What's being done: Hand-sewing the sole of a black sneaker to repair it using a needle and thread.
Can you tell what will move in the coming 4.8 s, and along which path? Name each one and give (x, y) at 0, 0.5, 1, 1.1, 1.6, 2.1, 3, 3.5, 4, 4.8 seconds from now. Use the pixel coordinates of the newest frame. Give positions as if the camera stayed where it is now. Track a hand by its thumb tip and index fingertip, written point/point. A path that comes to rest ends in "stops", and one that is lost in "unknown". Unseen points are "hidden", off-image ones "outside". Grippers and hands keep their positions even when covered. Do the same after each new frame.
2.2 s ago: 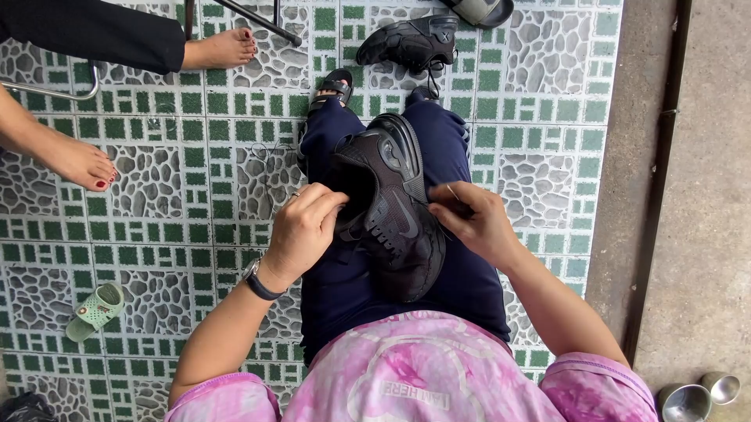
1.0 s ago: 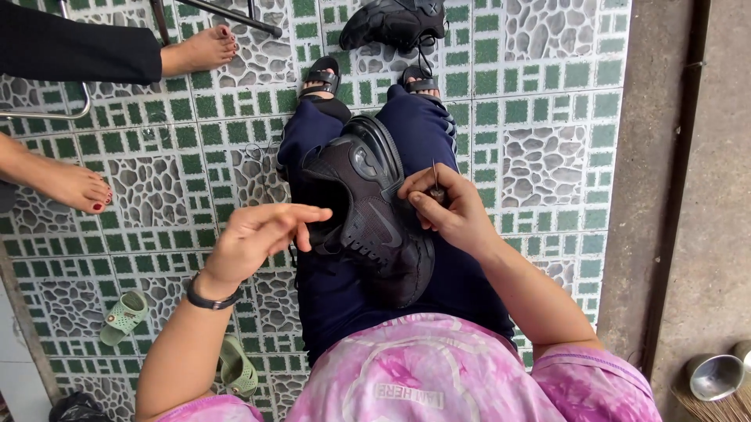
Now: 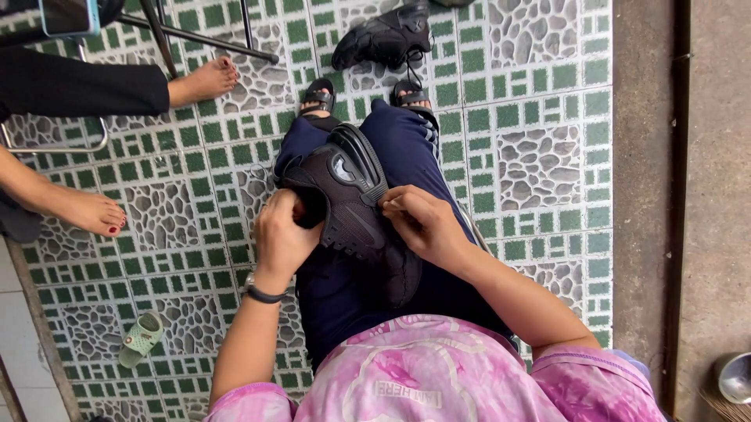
sewing awl with dark handle: (406, 215) (401, 213) (396, 211) (395, 212) hidden hidden hidden hidden (444, 212) (445, 187)
left hand: (321, 213)/(298, 213) (361, 258)/(330, 203) (364, 243)/(342, 202) (364, 240)/(342, 208) (278, 207)/(290, 217) (328, 212)/(349, 205) (340, 208)/(353, 206) (351, 210)/(364, 198) (353, 208)/(366, 202) (358, 202)/(355, 214)
right hand: (383, 208)/(384, 207) (410, 212)/(389, 204) (408, 216)/(379, 198) (406, 221)/(380, 200) (394, 214)/(386, 203) (391, 220)/(383, 204) (393, 219)/(381, 202) (455, 211)/(411, 187) (417, 231)/(421, 202) (412, 196)/(409, 163)

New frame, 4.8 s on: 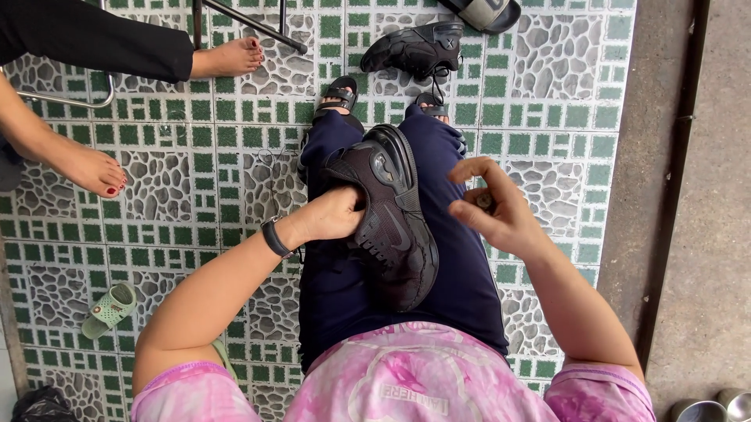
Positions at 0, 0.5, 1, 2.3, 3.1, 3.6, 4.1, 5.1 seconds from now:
sewing awl with dark handle: (482, 200) (462, 216) (456, 218) (441, 204) (370, 206) (371, 198) (438, 193) (437, 270)
left hand: (388, 202)/(380, 213) (368, 213)/(357, 219) (363, 209)/(356, 213) (346, 217)/(329, 219) (331, 224)/(312, 222) (253, 261)/(240, 210) (351, 203)/(364, 197) (165, 304)/(164, 300)
right hand: (449, 204)/(450, 172) (436, 214)/(432, 200) (431, 220)/(426, 207) (428, 190)/(406, 187) (376, 192)/(345, 196) (384, 193)/(353, 202) (414, 191)/(394, 165) (407, 289)/(427, 225)

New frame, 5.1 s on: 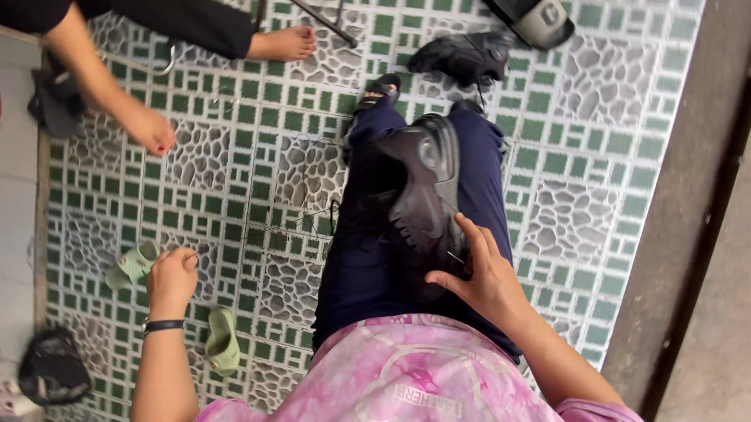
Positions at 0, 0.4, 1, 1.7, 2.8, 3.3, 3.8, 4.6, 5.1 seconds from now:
black sneaker: (417, 202) (450, 196) (408, 218) (441, 232) (418, 221) (418, 221) (426, 223) (408, 198) (422, 203)
sewing awl with dark handle: (464, 264) (507, 252) (458, 256) hidden (512, 276) (536, 282) (485, 308) (437, 317) (486, 296)
left hand: (193, 260)/(193, 257) (348, 277)/(318, 231) (412, 334)/(417, 332) (440, 364)/(450, 368) unknown
right hand: (430, 278)/(460, 218) (470, 259)/(499, 198) (431, 265)/(437, 233) (445, 266)/(460, 221) (482, 259)/(489, 242) (497, 271)/(504, 264) (457, 303)/(461, 297) (428, 316)/(421, 275) (462, 298)/(456, 270)

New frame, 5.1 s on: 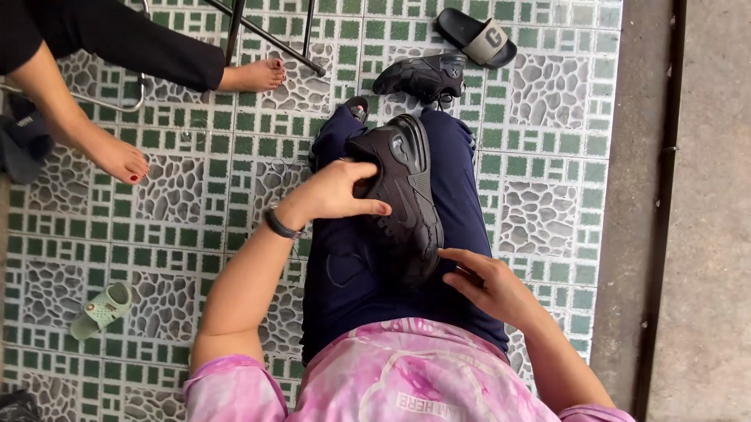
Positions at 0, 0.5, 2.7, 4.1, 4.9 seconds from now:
sewing awl with dark handle: (469, 275) (484, 258) hidden hidden hidden
piece of black thread: hidden hidden hidden (278, 239) (293, 218)
left hand: (384, 212)/(374, 187) (216, 244)/(220, 245) (290, 327)/(288, 323) (286, 246)/(274, 253) (302, 235)/(298, 237)
right hand: (447, 281)/(439, 255) (461, 259)/(455, 241) (463, 177)/(456, 166) unknown

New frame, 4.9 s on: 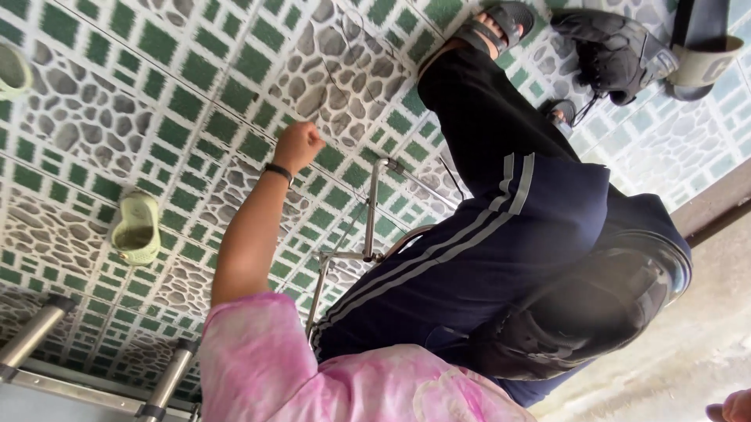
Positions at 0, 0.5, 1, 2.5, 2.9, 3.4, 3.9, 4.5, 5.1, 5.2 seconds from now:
black sneaker: (587, 307) (587, 307) (587, 307) (574, 334) (580, 338) (555, 319) (538, 307) (545, 311) stops
sewing awl with dark handle: hidden outside outside (627, 367) (621, 367) (614, 366) (603, 366) (620, 375) (625, 369) (626, 365)
piece of black thread: (322, 113) outside outside hidden (564, 361) hidden hidden hidden hidden hidden
left hand: (324, 144)/(316, 143) outside outside (546, 378)/(555, 325) (559, 361)/(562, 359) (533, 387)/(542, 321) (526, 358)/(520, 316) stops

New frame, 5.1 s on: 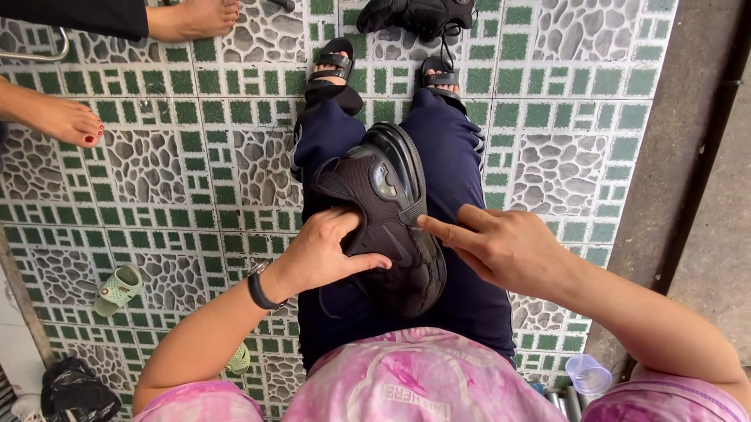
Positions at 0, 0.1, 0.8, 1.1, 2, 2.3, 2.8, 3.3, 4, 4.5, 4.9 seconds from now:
sewing awl with dark handle: (458, 223) (458, 219) (458, 221) (458, 218) (453, 226) (444, 231) (432, 226) (421, 221) (422, 223) (421, 224) (424, 235)
piece of black thread: hidden hidden hidden hidden hidden hidden hidden (322, 238) (347, 214) hidden hidden
left hand: (387, 266)/(358, 239) (386, 267)/(360, 235) (389, 265)/(360, 237) (389, 264)/(360, 236) (389, 258)/(359, 233) (390, 251)/(362, 230) (395, 252)/(362, 232) (308, 246)/(304, 241) (353, 217)/(336, 215) (381, 225)/(375, 212) (359, 221)/(344, 220)
right hand: (453, 241)/(418, 222) (454, 235)/(418, 216) (456, 238)/(418, 222) (457, 234)/(418, 218) (458, 232)/(419, 213) (449, 236)/(420, 218) (426, 227)/(418, 220) (425, 234)/(428, 224) (427, 234)/(428, 224) (426, 231)/(425, 219) (426, 238)/(412, 219)

